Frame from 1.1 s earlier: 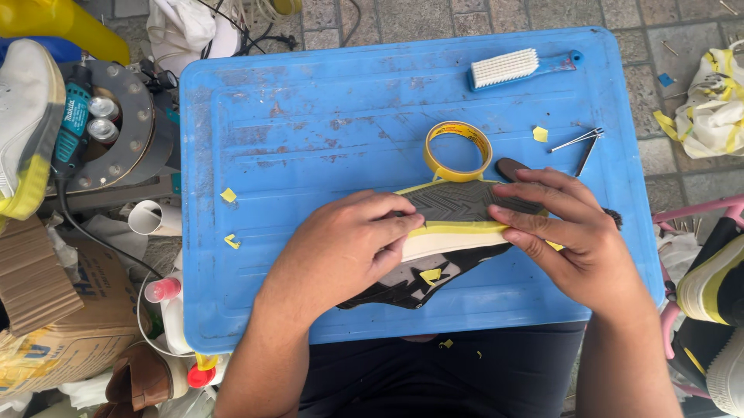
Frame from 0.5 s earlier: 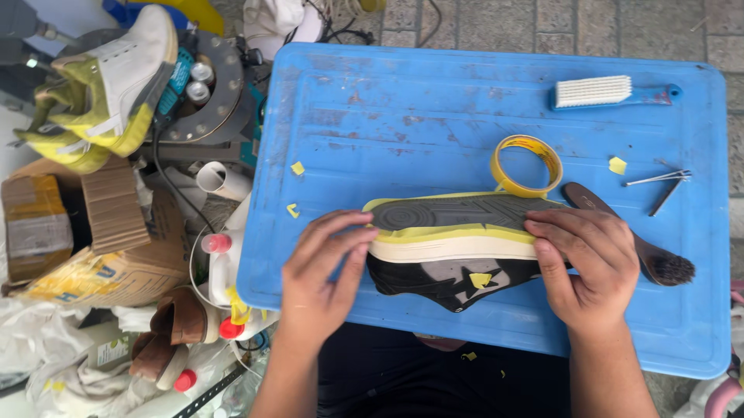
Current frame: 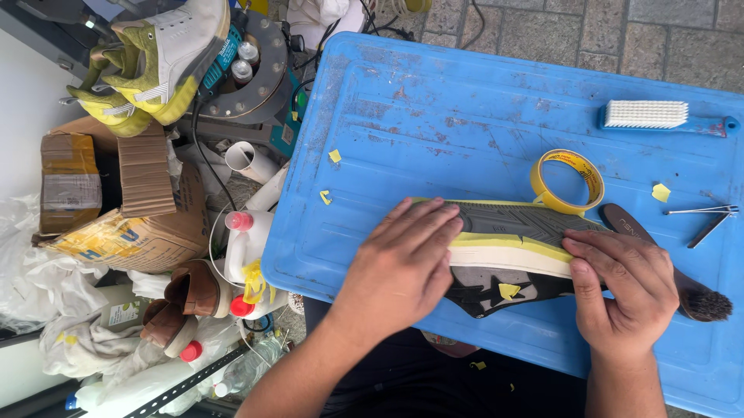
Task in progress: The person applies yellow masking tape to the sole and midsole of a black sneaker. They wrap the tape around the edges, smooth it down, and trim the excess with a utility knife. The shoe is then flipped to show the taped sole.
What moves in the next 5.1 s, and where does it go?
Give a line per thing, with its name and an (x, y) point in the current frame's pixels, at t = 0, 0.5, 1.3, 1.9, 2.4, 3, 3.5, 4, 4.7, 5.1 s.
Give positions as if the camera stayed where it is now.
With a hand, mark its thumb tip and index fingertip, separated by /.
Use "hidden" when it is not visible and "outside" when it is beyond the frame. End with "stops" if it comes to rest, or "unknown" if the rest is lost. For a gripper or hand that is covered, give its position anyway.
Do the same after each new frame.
black sneaker with star logo and yellow-taped sole: (500, 251) (510, 252) (500, 254) (507, 258) (510, 259) (492, 278) (487, 262) (481, 281) (480, 279) (487, 281)
left hand: (446, 255)/(453, 221) (489, 262)/(494, 205) (461, 275)/(458, 235) (517, 254)/(503, 249) (453, 263)/(372, 179) (414, 295)/(354, 207) (381, 271)/(380, 243) (461, 355)/(471, 335) (554, 351)/(552, 334) (537, 363)/(536, 327)
right hand: (571, 250)/(571, 246) (570, 254)/(571, 244) (561, 259)/(563, 247) (557, 262)/(563, 248) (657, 266)/(665, 259) (650, 316)/(651, 295) (610, 309)/(627, 294) (595, 360)/(583, 328) (565, 341)/(582, 330) (556, 343)/(572, 332)

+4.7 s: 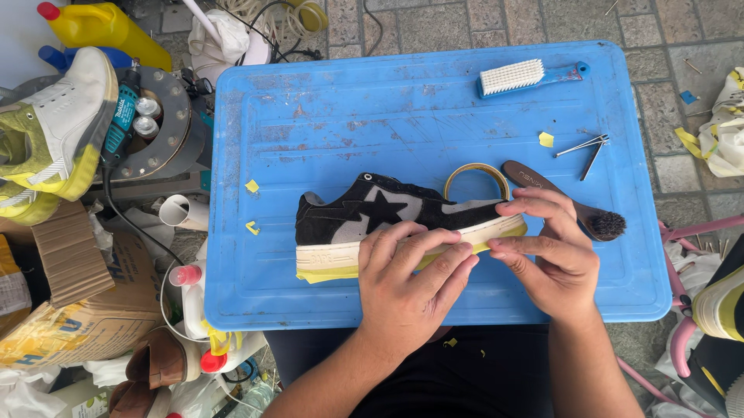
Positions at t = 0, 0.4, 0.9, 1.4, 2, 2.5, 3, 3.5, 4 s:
black sneaker with star logo and yellow-taped sole: (401, 225) (404, 224) (394, 224) (384, 222) (379, 216) (365, 215) (351, 213) (341, 214) (340, 210)
left hand: (473, 264)/(464, 249) (459, 277)/(447, 245) (428, 267)/(421, 253) (399, 270)/(394, 255) (388, 265)/(383, 249) (337, 267)/(326, 252) (327, 260)/(316, 248) (303, 271)/(286, 253) (254, 270)/(246, 255)
right hand: (485, 256)/(493, 241) (477, 260)/(483, 244) (445, 266)/(451, 252) (432, 267)/(427, 252) (406, 269)/(405, 252) (379, 259)/(381, 250) (357, 264)/(357, 252) (347, 259)/(352, 251) (337, 261)/(343, 253)

